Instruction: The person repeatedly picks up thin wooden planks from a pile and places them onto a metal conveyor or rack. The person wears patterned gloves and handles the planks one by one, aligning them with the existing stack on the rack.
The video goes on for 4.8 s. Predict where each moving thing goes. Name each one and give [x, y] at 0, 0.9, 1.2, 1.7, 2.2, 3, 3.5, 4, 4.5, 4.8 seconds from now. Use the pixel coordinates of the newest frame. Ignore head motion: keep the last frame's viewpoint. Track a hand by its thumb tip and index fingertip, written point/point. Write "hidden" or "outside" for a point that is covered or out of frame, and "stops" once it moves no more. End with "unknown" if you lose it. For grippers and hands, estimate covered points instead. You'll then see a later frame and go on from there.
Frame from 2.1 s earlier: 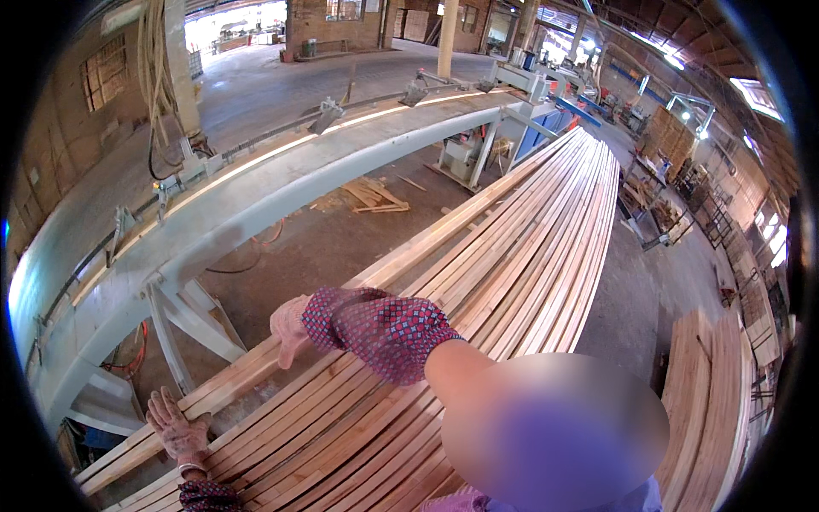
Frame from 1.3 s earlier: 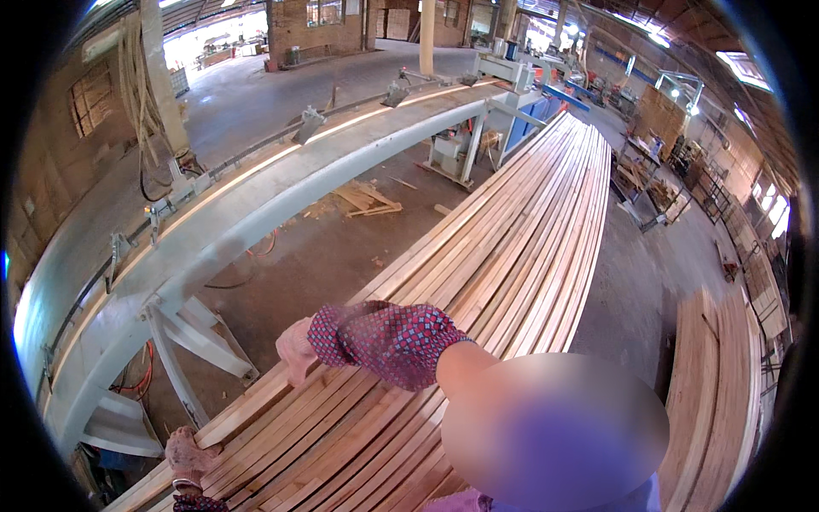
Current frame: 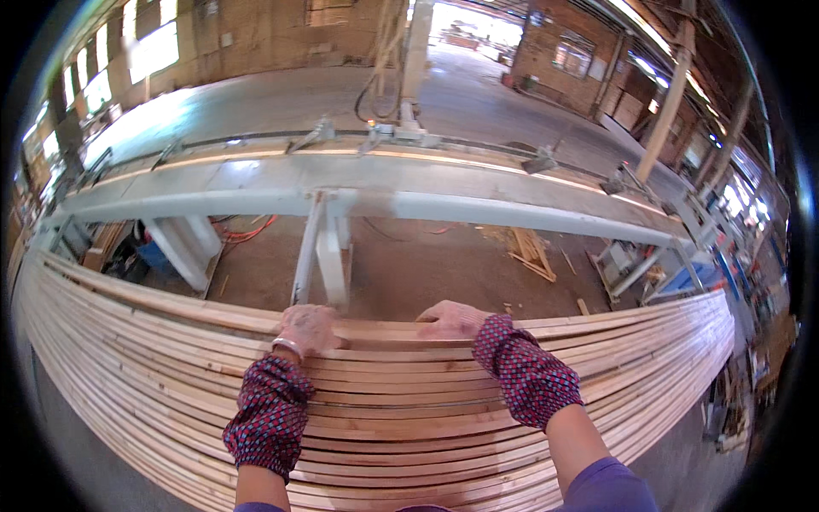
long thin wooden plank: [377, 333] [366, 334] [383, 327] [381, 328] [398, 330] stops
long thin wooden plank: [416, 157] [350, 256] [361, 279] [377, 315] [397, 316] stops
left hand: [347, 346]/[328, 323] [340, 343]/[332, 305] [356, 336]/[340, 283] [351, 337]/[346, 309] [350, 337]/[344, 311] [322, 333]/[318, 298] stops
right hand: [421, 334]/[420, 325] [410, 288]/[406, 255] [420, 288]/[414, 277] [423, 310]/[426, 313] [482, 319]/[487, 305] [458, 316]/[471, 316] stops

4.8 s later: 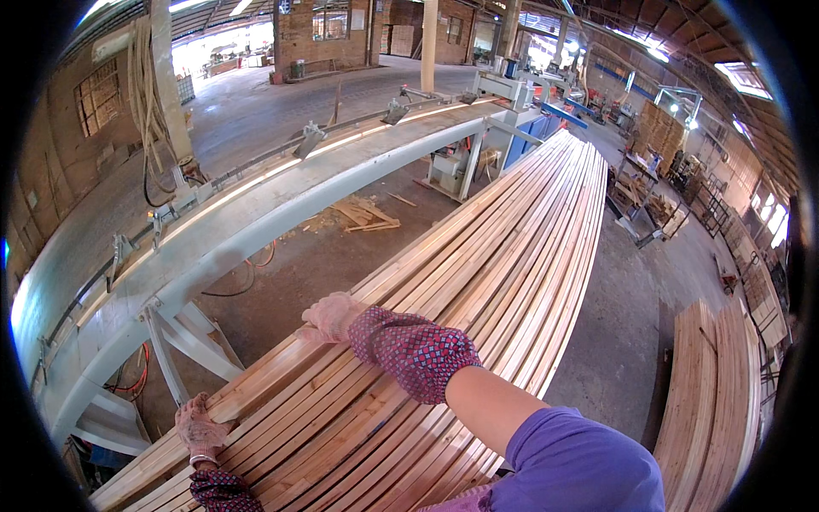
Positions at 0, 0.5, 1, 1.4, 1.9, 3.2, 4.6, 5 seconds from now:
long thin wooden plank: [238, 189] [238, 189] [238, 189] [238, 189] [238, 189] [238, 189] [237, 374] [239, 369]
left hand: [231, 424]/[204, 396] [231, 423]/[203, 398] [232, 422]/[204, 396] [233, 422]/[206, 396] [233, 424]/[204, 397] [243, 415]/[215, 391] stops
right hand: [300, 334]/[315, 324] [300, 333]/[314, 323] [301, 333]/[317, 323] [303, 334]/[316, 322] [303, 334]/[312, 321] [316, 326]/[323, 313] [261, 353]/[264, 349] [331, 303]/[328, 285]

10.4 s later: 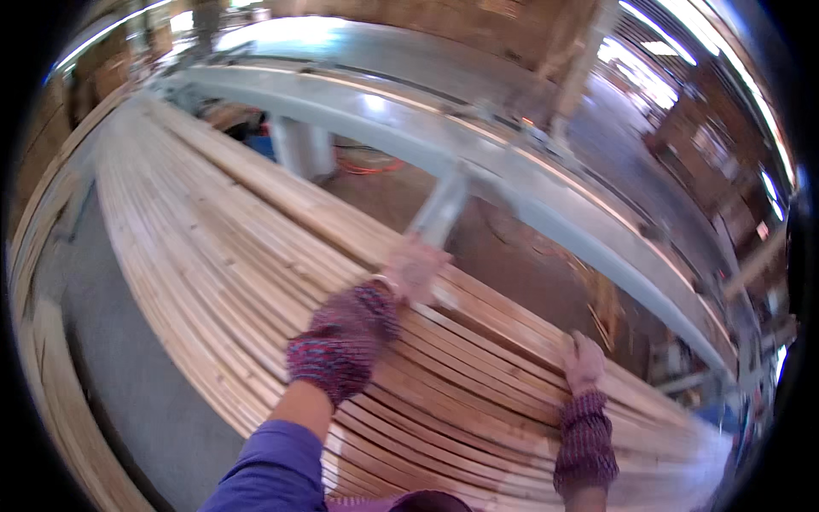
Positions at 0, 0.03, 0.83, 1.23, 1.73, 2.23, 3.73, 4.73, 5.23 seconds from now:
long thin wooden plank: [537, 156] [537, 156] [513, 249] [486, 268] [490, 290] [517, 302] stops
left hand: [439, 305]/[446, 261] [438, 307]/[445, 262] [443, 313]/[455, 265] [432, 308]/[450, 256] [427, 309]/[449, 254] [428, 304]/[451, 252] [422, 297]/[444, 247] stops
right hand: [569, 344]/[576, 334] [570, 345]/[577, 336] [533, 290]/[554, 272] [512, 304]/[515, 297] [500, 298]/[508, 311] [558, 333]/[564, 339] stops

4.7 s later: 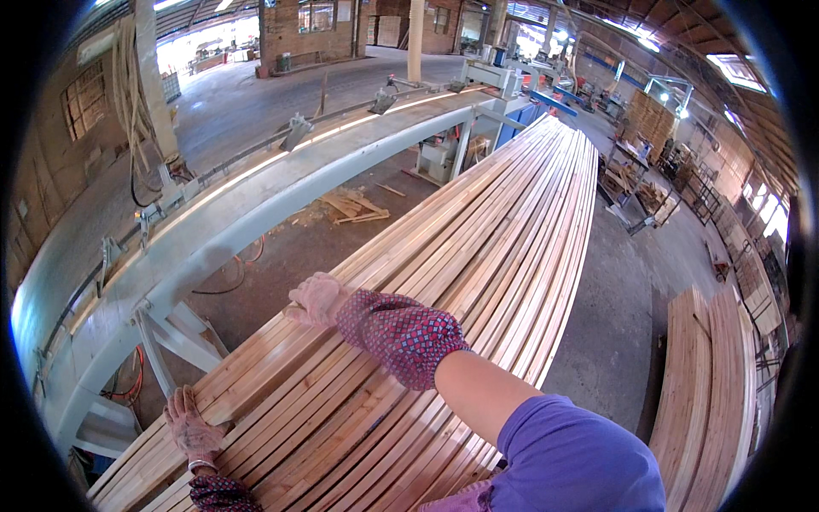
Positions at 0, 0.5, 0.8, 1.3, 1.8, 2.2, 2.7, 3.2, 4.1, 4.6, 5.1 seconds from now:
long thin wooden plank: [228, 186] [228, 186] [228, 186] [228, 186] [228, 186] [228, 186] [228, 186] [228, 186] [222, 339] [229, 352] [228, 352]
left hand: [224, 426]/[185, 389] [225, 426]/[184, 389] [225, 426]/[184, 388] [226, 424]/[187, 387] [235, 420]/[191, 384] [238, 418]/[193, 386] [236, 414]/[194, 382] [236, 415]/[194, 382] [237, 416]/[195, 383] [239, 417]/[194, 381] [232, 426]/[193, 385]
right hand: [287, 313]/[299, 302] [288, 313]/[298, 300] [288, 314]/[299, 302] [291, 312]/[301, 299] [297, 308]/[305, 295] [300, 304]/[302, 290] [306, 295]/[307, 283] [282, 284]/[286, 267] [265, 316]/[262, 312] [259, 321]/[265, 318] [272, 320]/[287, 303]

